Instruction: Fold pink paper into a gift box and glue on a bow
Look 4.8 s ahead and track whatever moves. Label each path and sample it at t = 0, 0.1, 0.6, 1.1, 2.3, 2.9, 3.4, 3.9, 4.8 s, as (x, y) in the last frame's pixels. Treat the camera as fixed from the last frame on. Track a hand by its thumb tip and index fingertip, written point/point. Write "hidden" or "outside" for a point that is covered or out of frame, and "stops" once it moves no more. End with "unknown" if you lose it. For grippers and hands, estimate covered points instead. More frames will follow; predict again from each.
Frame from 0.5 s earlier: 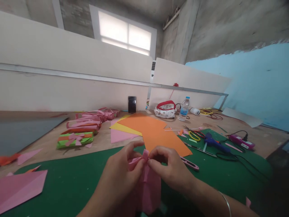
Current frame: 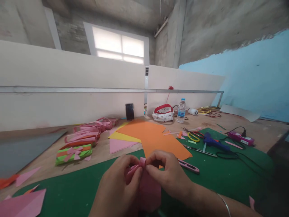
pink paper box with handle: (145, 184) (145, 184) (147, 179) (146, 175) (147, 170) (144, 163) (144, 166) (146, 176) (145, 183)
left hand: (141, 167)/(142, 170) (141, 167)/(144, 169) (145, 165)/(139, 173) (147, 170)/(146, 173) (145, 173)/(147, 171) (143, 176)/(150, 168) (140, 167)/(142, 164) (144, 166)/(146, 168) (146, 167)/(147, 168)
right hand: (148, 168)/(146, 171) (146, 170)/(144, 170) (148, 166)/(147, 169) (147, 165)/(148, 171) (148, 168)/(152, 171) (146, 165)/(152, 166) (149, 167)/(146, 166) (154, 166)/(151, 168) (155, 163)/(151, 169)

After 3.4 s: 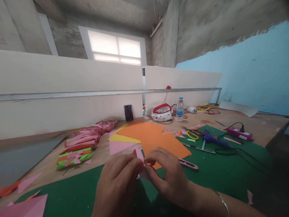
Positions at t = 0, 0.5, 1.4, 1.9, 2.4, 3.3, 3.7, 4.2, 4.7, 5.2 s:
pink paper box with handle: (142, 166) (144, 176) (142, 183) (139, 163) (140, 165) (144, 162) (140, 156) (138, 158) (142, 165) (142, 171)
left hand: (137, 168)/(140, 164) (142, 167)/(144, 168) (144, 167)/(145, 168) (127, 152)/(123, 145) unknown
right hand: (147, 167)/(144, 166) (152, 166)/(149, 168) (152, 163)/(148, 169) (144, 167)/(152, 147) (144, 169)/(147, 143) (154, 163)/(151, 140) (152, 166)/(143, 144) (149, 155)/(144, 151) (150, 148)/(149, 156) (150, 153)/(150, 154)

